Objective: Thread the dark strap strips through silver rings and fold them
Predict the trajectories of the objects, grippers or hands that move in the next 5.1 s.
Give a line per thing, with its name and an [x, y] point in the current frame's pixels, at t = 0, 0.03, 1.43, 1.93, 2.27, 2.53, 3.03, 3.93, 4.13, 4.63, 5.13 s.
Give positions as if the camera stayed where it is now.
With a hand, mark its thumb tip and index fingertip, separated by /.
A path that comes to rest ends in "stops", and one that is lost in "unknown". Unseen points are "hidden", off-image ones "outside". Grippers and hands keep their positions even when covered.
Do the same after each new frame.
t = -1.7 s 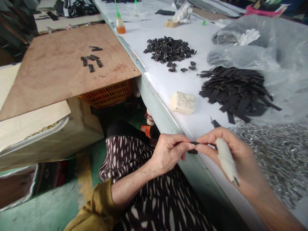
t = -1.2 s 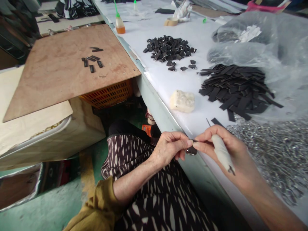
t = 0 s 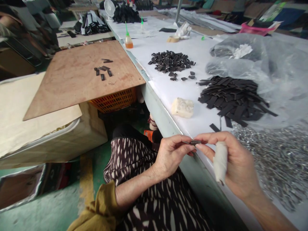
white-handled awl: [220, 159] [220, 159] hidden outside outside [256, 175] [248, 168] [245, 166] [243, 167] [251, 169] [251, 169]
folded dark strap with silver ring: [193, 143] [193, 143] [178, 73] [183, 73] stops
dark strap strip: [215, 128] [215, 128] [215, 128] [220, 135] [217, 135] [218, 140] [212, 145] [218, 149] [216, 149] [215, 152] [213, 147]
silver ring: hidden hidden hidden hidden hidden hidden hidden [232, 142] [230, 143] [230, 143] [221, 140]
left hand: [195, 147]/[195, 144] [196, 147]/[195, 144] [179, 66]/[177, 63] [222, 132]/[226, 137] [219, 134]/[222, 137] [223, 140]/[221, 141] [229, 148]/[225, 146] [224, 155]/[228, 154] [225, 153]/[225, 153] [229, 154]/[222, 141] [226, 146]/[213, 129]

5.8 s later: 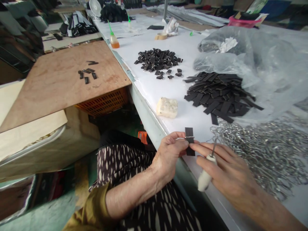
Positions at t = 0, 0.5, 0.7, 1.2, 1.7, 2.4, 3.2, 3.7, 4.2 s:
white-handled awl: [207, 172] [222, 186] [229, 178] [227, 165] [218, 153] [199, 145] [194, 144] [222, 134] [207, 114]
dark strap strip: [190, 141] [194, 148] [196, 147] [199, 147] [191, 142] [177, 138] [173, 136] [168, 134] [163, 130]
silver ring: [190, 137] [196, 150] [199, 152] [200, 152] hidden hidden hidden hidden hidden
left hand: [193, 143]/[190, 138] [196, 147]/[188, 146] [199, 148]/[194, 150] [204, 153]/[200, 154] [192, 146]/[193, 150] [183, 141]/[186, 144] [179, 137]/[177, 143] [173, 133]/[174, 139] [165, 130]/[164, 137]
right hand: [206, 162]/[197, 164] [208, 165]/[206, 168] [207, 156]/[210, 151] [206, 153]/[213, 151] [195, 144]/[202, 142] [180, 142]/[187, 139] [178, 138]/[183, 138] [195, 128]/[195, 133] [191, 112]/[191, 116]

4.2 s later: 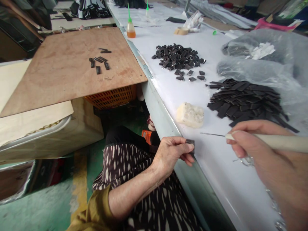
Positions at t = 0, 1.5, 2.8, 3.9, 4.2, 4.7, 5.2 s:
white-handled awl: [269, 142] [223, 107] [257, 152] [259, 161] [277, 157] [247, 169] [224, 167]
dark strap strip: [190, 145] [186, 137] [192, 142] [189, 146] [185, 145] [188, 147] [191, 148]
left hand: [194, 146]/[192, 153] [191, 137]/[189, 144] [196, 143]/[196, 148] [195, 146]/[190, 150] [192, 145]/[187, 149] [193, 146]/[191, 152] [197, 150]/[197, 156]
right hand: [238, 132]/[238, 137] [198, 107]/[205, 117] [226, 141]/[225, 145] [218, 153]/[222, 150] [240, 150]/[247, 150] [211, 147]/[214, 145] [200, 151]/[203, 146]

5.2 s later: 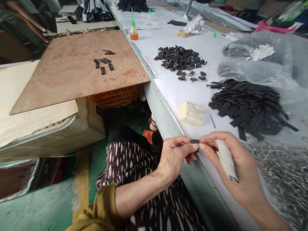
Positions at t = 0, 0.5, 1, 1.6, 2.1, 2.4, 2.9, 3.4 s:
white-handled awl: [226, 159] [226, 153] [236, 157] [239, 154] [242, 157] [297, 170] [300, 184] [269, 174]
dark strap strip: [194, 142] [196, 145] [203, 149] [203, 153] [205, 150] [206, 156] [213, 80] [213, 80]
left hand: [199, 145]/[199, 150] [201, 147]/[198, 152] [204, 146]/[202, 150] [202, 149]/[200, 152] [208, 150]/[202, 152] [210, 155]/[203, 156] [230, 94]/[219, 89] [240, 163]/[243, 166]
right hand: [202, 145]/[205, 141] [204, 145]/[211, 145] [210, 146]/[216, 144] [211, 148]/[215, 146] [216, 146]/[222, 145] [256, 152]/[264, 158] [277, 170]/[277, 168] [264, 164]/[258, 158]

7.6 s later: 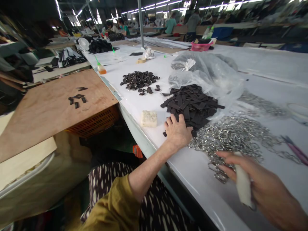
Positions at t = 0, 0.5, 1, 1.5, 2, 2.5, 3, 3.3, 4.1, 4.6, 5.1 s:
white-handled awl: [243, 181] [212, 163] [193, 152] [180, 150] [193, 154] [199, 169] [188, 159] [193, 157] [191, 153] [173, 161] [179, 160]
dark strap strip: hidden hidden [173, 136] [173, 140] [175, 137] [165, 147] [163, 147] [164, 148] [168, 154] [166, 152] [165, 149]
silver ring: hidden hidden hidden hidden hidden hidden hidden [184, 143] [178, 142] [166, 146] [169, 145]
left hand: [191, 127]/[181, 116] [170, 130]/[173, 121] [164, 138]/[170, 130] [165, 142]/[172, 133] [165, 143]/[167, 141] [168, 145]/[171, 149] [166, 148]/[169, 149] [167, 150]/[170, 151] [170, 156]/[174, 158] [162, 156]/[169, 161] [161, 153]/[166, 140]

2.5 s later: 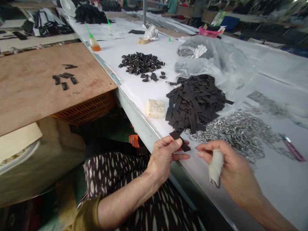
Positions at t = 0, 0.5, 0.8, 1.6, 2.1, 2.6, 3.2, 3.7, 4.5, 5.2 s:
white-handled awl: [216, 166] [198, 153] [204, 152] [208, 149] [191, 157] [198, 156] [196, 158] [192, 168] [198, 161] [198, 152]
dark strap strip: [180, 141] [176, 141] [177, 143] [181, 149] [177, 146] [178, 143] [178, 145] [171, 143] [173, 143] [176, 143]
silver ring: hidden hidden [195, 137] [191, 136] [181, 141] [184, 139] [180, 139] [171, 143] [175, 148] [178, 148]
left hand: [184, 140]/[186, 145] [181, 142]/[183, 143] [182, 145]/[184, 146] [184, 151]/[187, 153] [173, 150]/[180, 156] [172, 148]/[177, 134] [178, 150]/[180, 133] [175, 145]/[176, 142] [175, 142]/[178, 149] [178, 147]/[180, 146]
right hand: [200, 153]/[202, 151] [201, 144]/[193, 145] [202, 141]/[196, 140] [196, 139]/[199, 137] [190, 148]/[182, 146] [191, 143]/[189, 140] [191, 148]/[186, 148] [186, 153]/[180, 157] [181, 149]/[185, 146] [180, 144]/[188, 142]

